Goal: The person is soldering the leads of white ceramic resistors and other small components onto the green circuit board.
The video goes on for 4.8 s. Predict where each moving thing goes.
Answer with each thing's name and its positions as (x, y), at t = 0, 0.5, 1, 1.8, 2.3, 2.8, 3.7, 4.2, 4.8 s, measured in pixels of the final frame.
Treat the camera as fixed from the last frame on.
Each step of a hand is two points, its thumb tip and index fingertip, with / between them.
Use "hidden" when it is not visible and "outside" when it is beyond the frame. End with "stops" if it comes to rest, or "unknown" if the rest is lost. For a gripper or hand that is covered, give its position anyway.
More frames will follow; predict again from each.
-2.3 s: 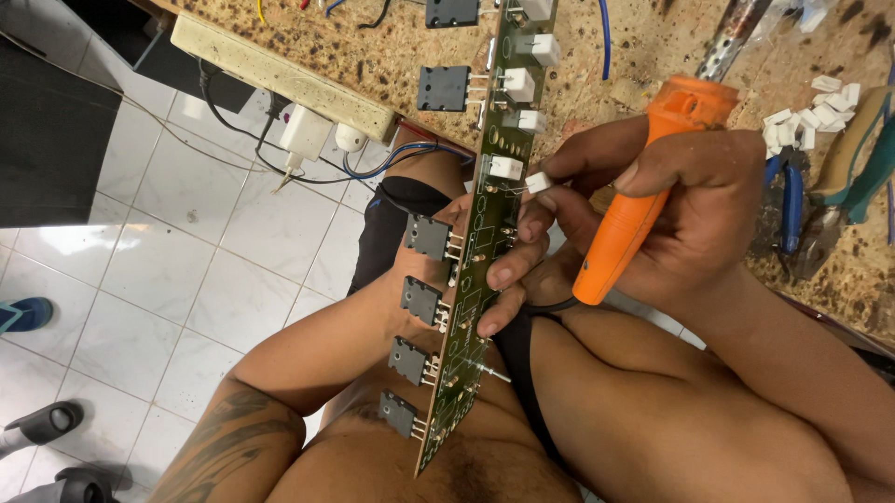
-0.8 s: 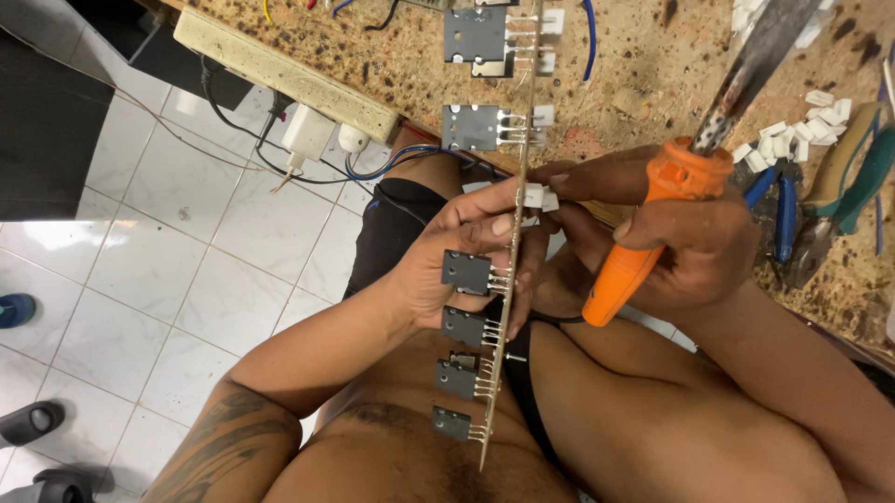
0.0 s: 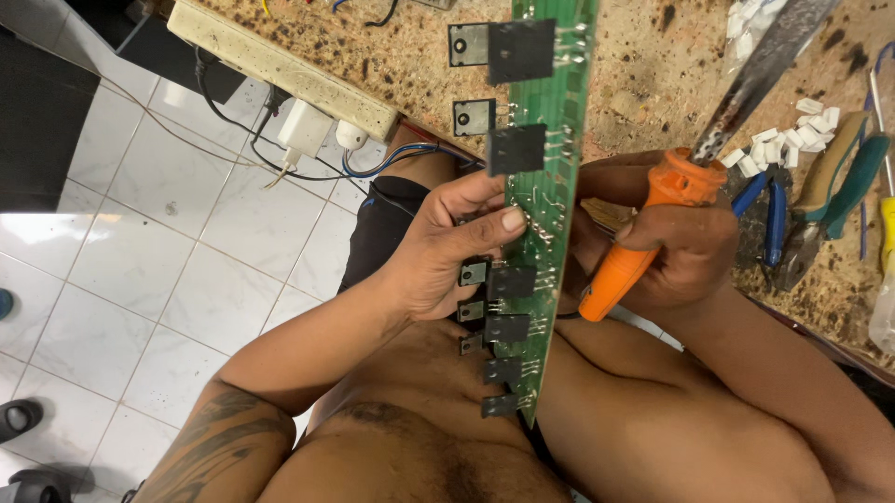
green circuit board: (543, 189) (542, 152) (503, 155) (525, 165) stops
orange-handled soldering iron: (680, 184) (763, 169) (715, 264) (650, 212) (637, 204) (636, 195) (636, 191) (666, 198) (658, 199)
left hand: (521, 220)/(546, 181) (507, 189)/(512, 136) (478, 170)/(493, 143) (499, 185)/(508, 164) (497, 185)/(507, 160) (496, 186)/(508, 164) (499, 186)/(501, 157) (500, 184)/(507, 164) (499, 184)/(507, 167)
right hand: (576, 219)/(624, 235) (665, 243)/(727, 177) (726, 251)/(733, 333) (676, 226)/(664, 193) (665, 213)/(650, 188) (669, 200)/(646, 184) (669, 196)/(643, 178) (700, 200)/(674, 185) (691, 198)/(669, 186)

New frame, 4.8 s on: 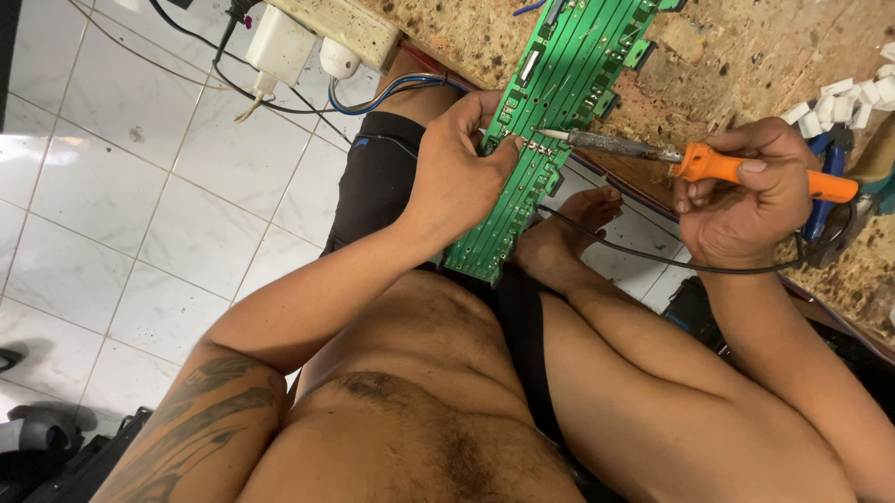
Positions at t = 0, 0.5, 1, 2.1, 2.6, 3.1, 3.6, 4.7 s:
green circuit board: (545, 117) (545, 116) (544, 116) (543, 151) (544, 177) (564, 177) (566, 170) (609, 168)
orange-handled soldering iron: (702, 163) (704, 161) (704, 159) (885, 156) (742, 119) (738, 121) (710, 168) (718, 164)
white ceramic resistor: hidden hidden hidden hidden (565, 221) (587, 227) (581, 201) (619, 204)
left hand: (516, 136)/(527, 114) (517, 136)/(529, 110) (518, 135)/(527, 102) (519, 163)/(540, 155) (533, 218)/(548, 250) (544, 207)/(536, 256) (557, 218)/(584, 213) (586, 202)/(617, 196)
right hand: (745, 166)/(719, 148) (745, 165)/(718, 147) (747, 164)/(721, 147) outside/(845, 184) (624, 239)/(705, 165) (605, 239)/(708, 205) (660, 252)/(679, 153) (622, 238)/(682, 219)

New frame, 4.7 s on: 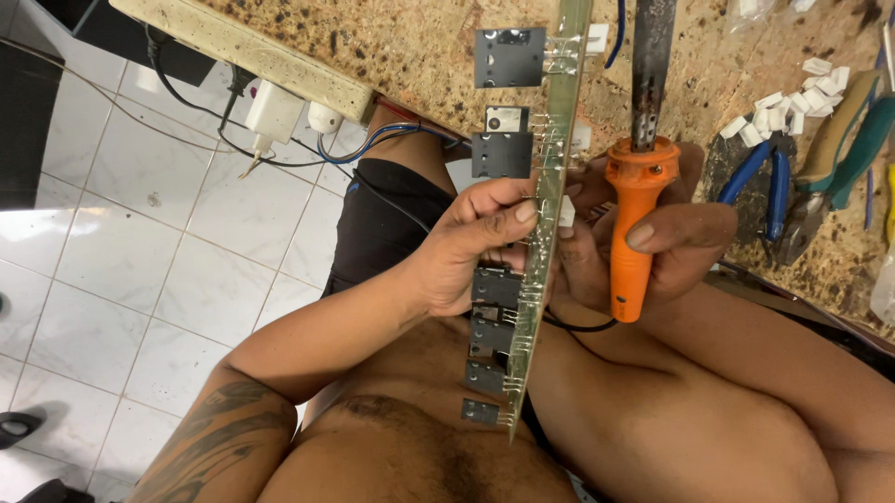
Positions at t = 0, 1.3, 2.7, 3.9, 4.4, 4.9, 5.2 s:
green circuit board: (550, 182) (591, 204) (739, 163) (697, 148) (649, 132) (567, 138) (482, 141)
orange-handled soldering iron: (642, 170) (825, 140) (721, 23) (790, 57) (864, 55) (891, 77) outside
white ceramic resistor: (566, 212) (503, 181) (657, 236) (637, 193) (570, 174) (521, 160) (497, 153)
left hand: (532, 212)/(564, 206) (468, 191)/(484, 163) (644, 251)/(663, 215) (621, 221)/(646, 173) (597, 207)/(608, 150) (534, 159)/(557, 142) (480, 173)/(519, 172)
right hand: (575, 243)/(619, 220) (740, 205)/(707, 159) (767, 130)/(755, 29) (755, 118)/(760, 64) (713, 128)/(850, 83) (744, 189)/(860, 136) (795, 294)/(893, 230)

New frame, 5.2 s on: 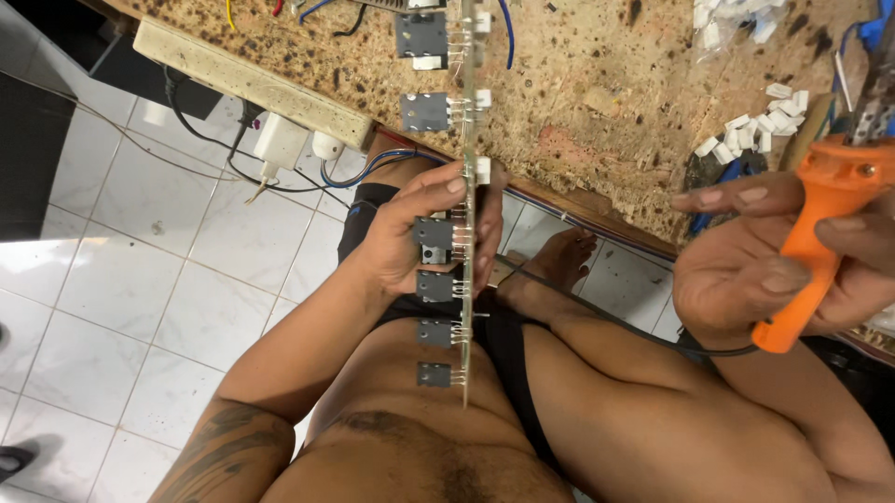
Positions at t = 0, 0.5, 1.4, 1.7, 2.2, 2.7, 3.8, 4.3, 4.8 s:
green circuit board: (468, 161) (505, 194) (523, 208) (526, 208) (508, 163) (493, 171) stops
orange-handled soldering iron: (847, 179) (609, 176) (633, 169) (627, 159) (849, 273) (703, 257) (682, 246) stops
white ceramic resistor: (482, 170) (519, 222) (542, 244) (548, 241) hidden hidden hidden hidden hidden
left hand: (467, 189)/(504, 188) (496, 239)/(543, 234) (512, 251)/(540, 256) (512, 247)/(538, 235) (483, 185)/(504, 161) (480, 182)/(500, 168) (478, 188)/(500, 175) stops
right hand: (751, 289)/(823, 227) (532, 253)/(592, 239) (558, 252)/(623, 235) (547, 248)/(613, 228) (856, 308)/(828, 246) (710, 278)/(722, 290) (729, 272)/(703, 275) (691, 274)/(697, 277) (699, 275)/(702, 279)

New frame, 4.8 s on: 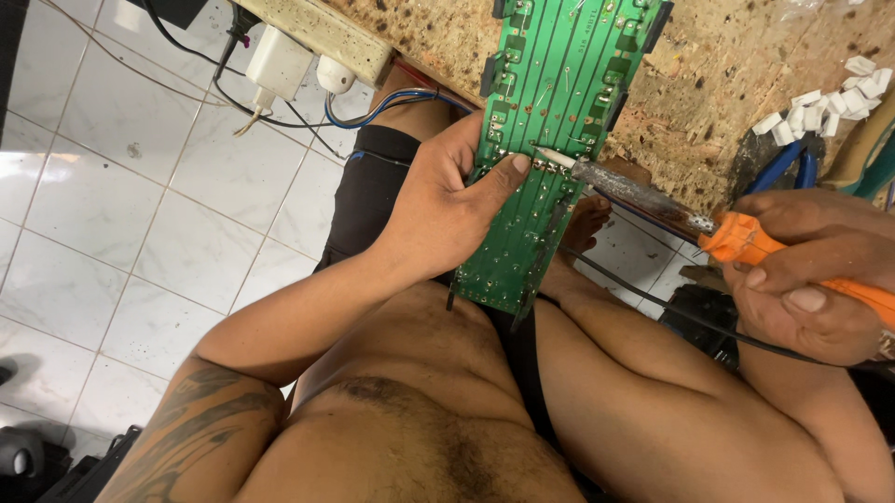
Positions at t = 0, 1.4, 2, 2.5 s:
green circuit board: (543, 133) (542, 130) (540, 132) (543, 114)
orange-handled soldering iron: (738, 239) (735, 241) (733, 239) (891, 257)
left hand: (528, 149)/(550, 140) (529, 150)/(554, 137) (524, 152)/(544, 147) (505, 155)/(517, 104)
right hand: (756, 272)/(758, 276) (775, 274)/(752, 274) (782, 272)/(753, 273) (826, 214)/(862, 258)

